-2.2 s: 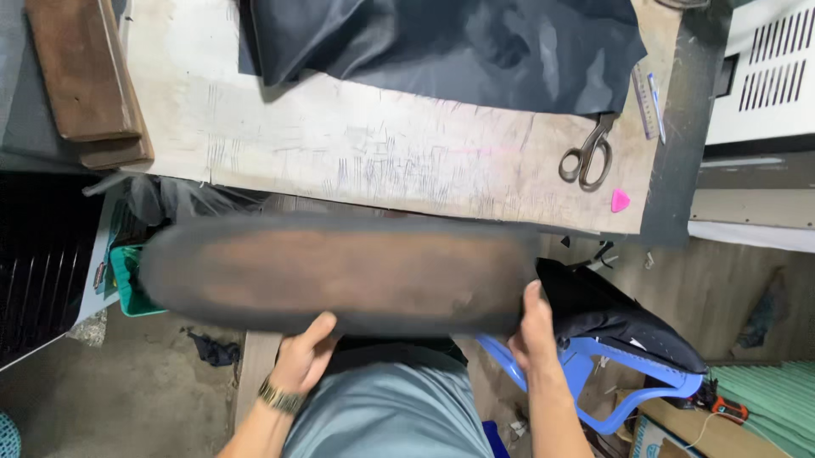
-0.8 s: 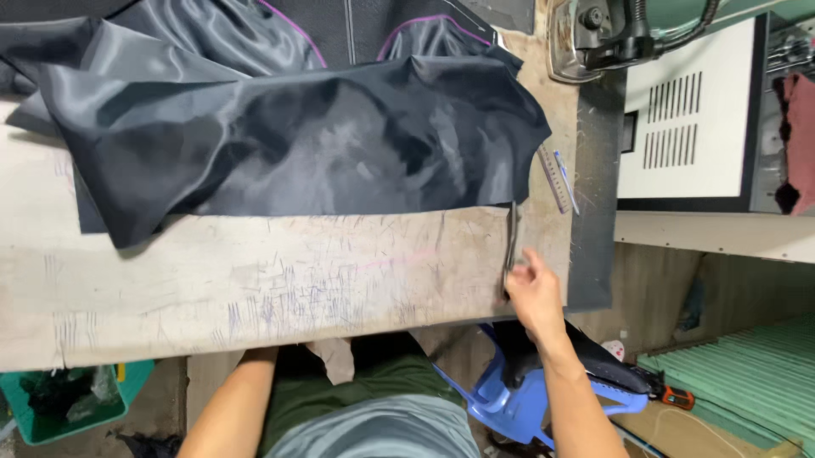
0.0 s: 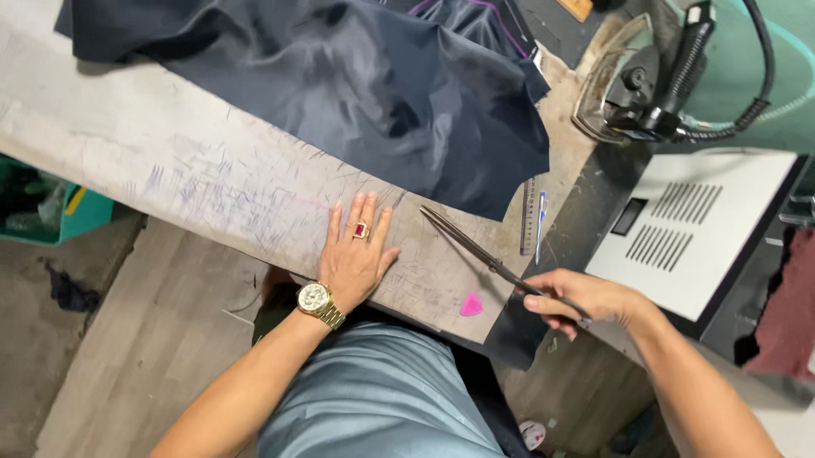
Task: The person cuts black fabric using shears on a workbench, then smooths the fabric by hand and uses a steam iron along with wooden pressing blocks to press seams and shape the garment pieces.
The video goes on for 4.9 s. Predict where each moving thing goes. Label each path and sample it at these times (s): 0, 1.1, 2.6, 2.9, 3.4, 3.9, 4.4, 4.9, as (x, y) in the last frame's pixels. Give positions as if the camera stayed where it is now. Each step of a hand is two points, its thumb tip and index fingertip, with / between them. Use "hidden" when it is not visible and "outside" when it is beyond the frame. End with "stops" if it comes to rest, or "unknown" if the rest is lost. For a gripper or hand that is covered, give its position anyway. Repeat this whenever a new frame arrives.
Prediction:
large tailor's shears: (497, 266) (487, 217) (459, 205) (458, 205) (436, 199) (417, 192) (411, 189) (398, 179)
left hand: (397, 246)/(388, 209) (400, 240)/(392, 210) (399, 236)/(381, 198) (397, 235)/(380, 198) (370, 207)/(350, 173) (359, 197)/(326, 161) (340, 186)/(313, 157) (333, 176)/(299, 140)
right hand: (519, 302)/(522, 314) (521, 244)/(532, 249) (482, 233)/(505, 236) (481, 224)/(507, 238) (460, 217)/(486, 230) (437, 206)/(466, 224) (428, 198)/(459, 216) (411, 181)/(438, 207)

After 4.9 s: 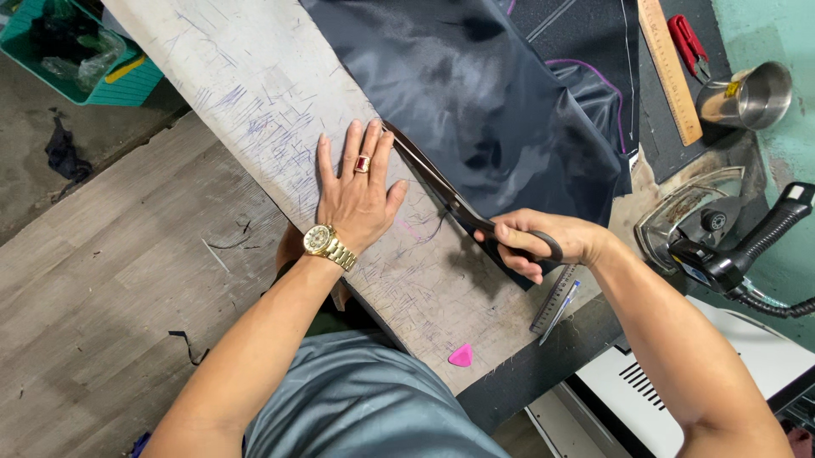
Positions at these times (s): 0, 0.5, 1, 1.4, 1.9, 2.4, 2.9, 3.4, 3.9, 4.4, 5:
large tailor's shears: (463, 212) (541, 314) (551, 383) (550, 362) (546, 355) stops
black satin-lined jacket piece: (490, 108) (490, 108) (490, 108) (490, 108) (490, 108) (490, 108) (490, 108) (467, 17) (413, 11) (445, 36) outside
pink tailor's chalk: (461, 356) (461, 356) (461, 356) (461, 356) (483, 364) stops
left hand: (404, 181)/(391, 133) (426, 239)/(421, 195) (428, 317)/(463, 283) (378, 338)/(431, 318) (363, 395)/(395, 394) (416, 351)/(456, 335) (233, 50)/(227, 12) outside outside outside outside
right hand: (487, 226)/(497, 260) (543, 364)/(547, 375) (519, 401)/(516, 408) (507, 381)/(523, 388) (479, 376)/(488, 376) (512, 324)/(523, 318) (495, 321)/(503, 316) (499, 269)/(527, 282) (480, 226)/(491, 223) (456, 79)/(499, 71) outside

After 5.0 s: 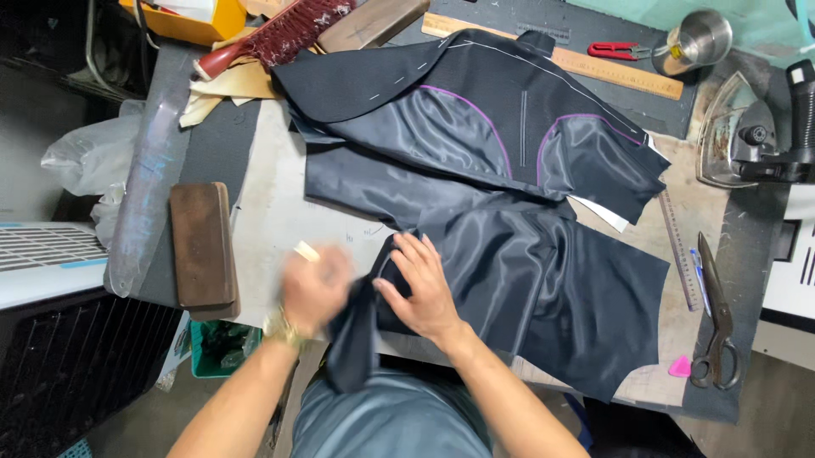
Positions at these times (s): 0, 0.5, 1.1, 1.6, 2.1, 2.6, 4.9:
black satin-lined jacket piece: (478, 210) (466, 208) (462, 207) (464, 201) (464, 203) (461, 204) (452, 209)
brown wooden pressing block: (201, 244) (201, 244) (201, 244) (201, 244) (201, 244) (201, 244) (337, 242)
steam iron with hose: (748, 134) (748, 134) (748, 134) (748, 134) (748, 134) (748, 134) (719, 292)
left hand: (344, 259)/(340, 263) (307, 171)/(277, 165) (293, 186)/(292, 172) (342, 183)/(335, 164) (303, 213)/(290, 208) (332, 239)/(319, 208) (344, 264)/(337, 236)
right hand: (373, 280)/(389, 252) (443, 241)/(452, 229) (454, 236)/(460, 223) (437, 242)/(455, 221) (446, 253)/(465, 233) (546, 261)/(575, 240) (769, 272)/(773, 308)

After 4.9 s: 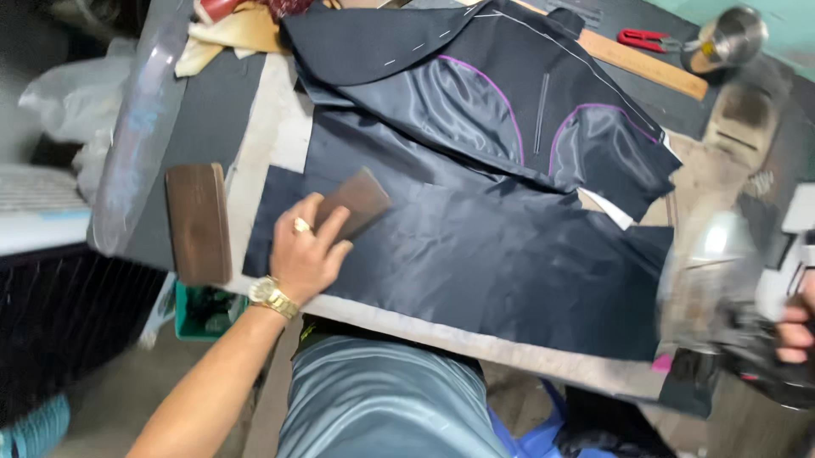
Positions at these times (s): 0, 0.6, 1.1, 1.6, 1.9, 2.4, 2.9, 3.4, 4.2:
brown wooden pressing block: (344, 214) (292, 171) stops
brown wooden pressing block: (199, 223) (187, 200) (186, 241) (443, 290) (400, 346) (124, 258) (311, 249) (358, 326) (428, 274)
steam iron with hose: (719, 299) (374, 221) (444, 240) (562, 298) (475, 279) (292, 249) (328, 362) (463, 327) (486, 368)
left hand: (350, 238)/(347, 209) (230, 227)/(203, 201) (218, 267)/(199, 251) (424, 309)/(442, 289) (382, 366)/(394, 344) (147, 287)/(125, 269) (309, 272)/(312, 251) (343, 338)/(353, 319) (416, 295)/(423, 275)
right hand: (771, 284)/(768, 318) (355, 254)/(391, 241) (428, 267)/(464, 258) (552, 303)/(573, 297) (465, 286)/(485, 273) (272, 269)/(314, 260) (307, 388)/(343, 379) (459, 339)/(484, 333) (470, 394)/(499, 386)

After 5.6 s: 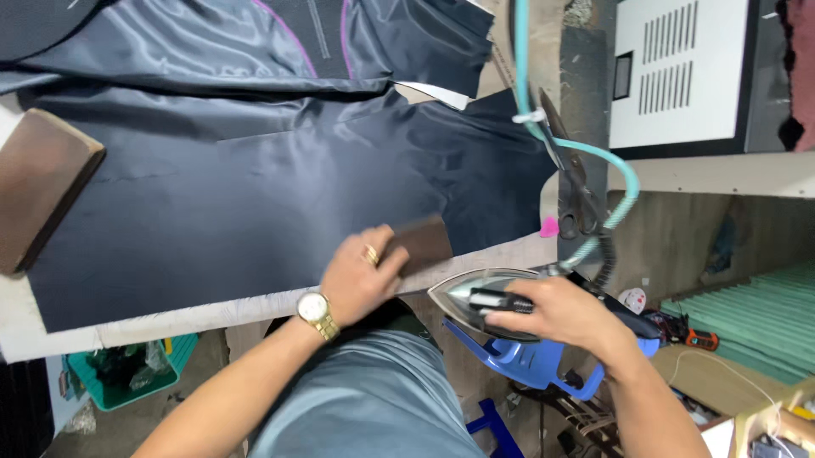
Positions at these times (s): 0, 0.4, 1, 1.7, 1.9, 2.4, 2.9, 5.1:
brown wooden pressing block: (38, 188) (38, 188) (38, 188) (38, 188) (38, 188) (38, 188) outside hidden
brown wooden pressing block: (407, 248) (330, 250) (411, 172) (240, 226) (149, 309) outside outside outside
steam iron with hose: (497, 303) (436, 199) (520, 231) (578, 10) outside (558, 4) stops
left hand: (395, 271)/(402, 252) (332, 283)/(326, 260) (414, 204)/(417, 180) (259, 255)/(237, 236) (170, 323)/(135, 323) outside outside unknown
right hand: (491, 320)/(509, 310) (426, 202)/(456, 202) (524, 208)/(535, 226) outside outside (483, 64)/(497, 51) (293, 223)/(297, 211) (400, 231)/(410, 211)

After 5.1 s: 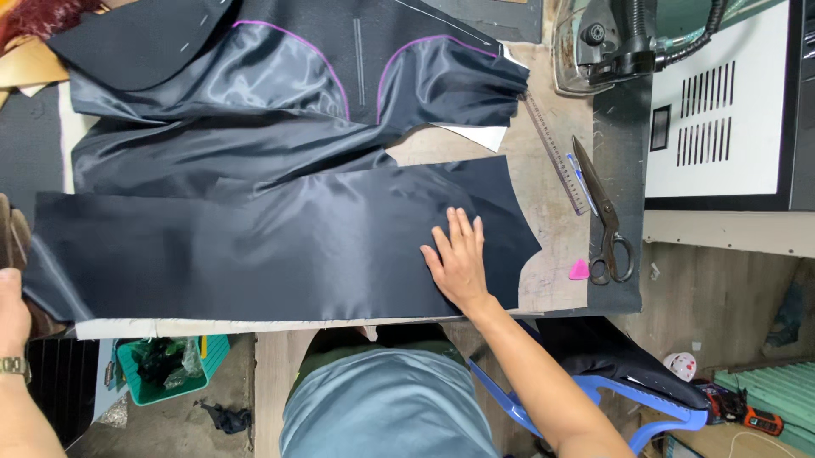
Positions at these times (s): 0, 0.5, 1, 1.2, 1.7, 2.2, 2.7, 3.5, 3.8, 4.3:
brown wooden pressing block: hidden hidden (131, 252) (363, 272) (342, 219) (464, 204) (291, 250) (382, 243) (357, 254) (313, 273)
steam iron with hose: (601, 41) (601, 41) (601, 41) (601, 41) (601, 41) (587, 24) (504, 212) (524, 291) (570, 304) (429, 235)
right hand: (422, 247)/(434, 228) (484, 232)/(494, 223) (555, 244)/(560, 235) (586, 163)/(593, 147) (590, 59)/(611, 36) outside (513, 196)/(512, 180) (524, 336)/(542, 303) (583, 326)/(591, 304) (415, 245)/(444, 228)

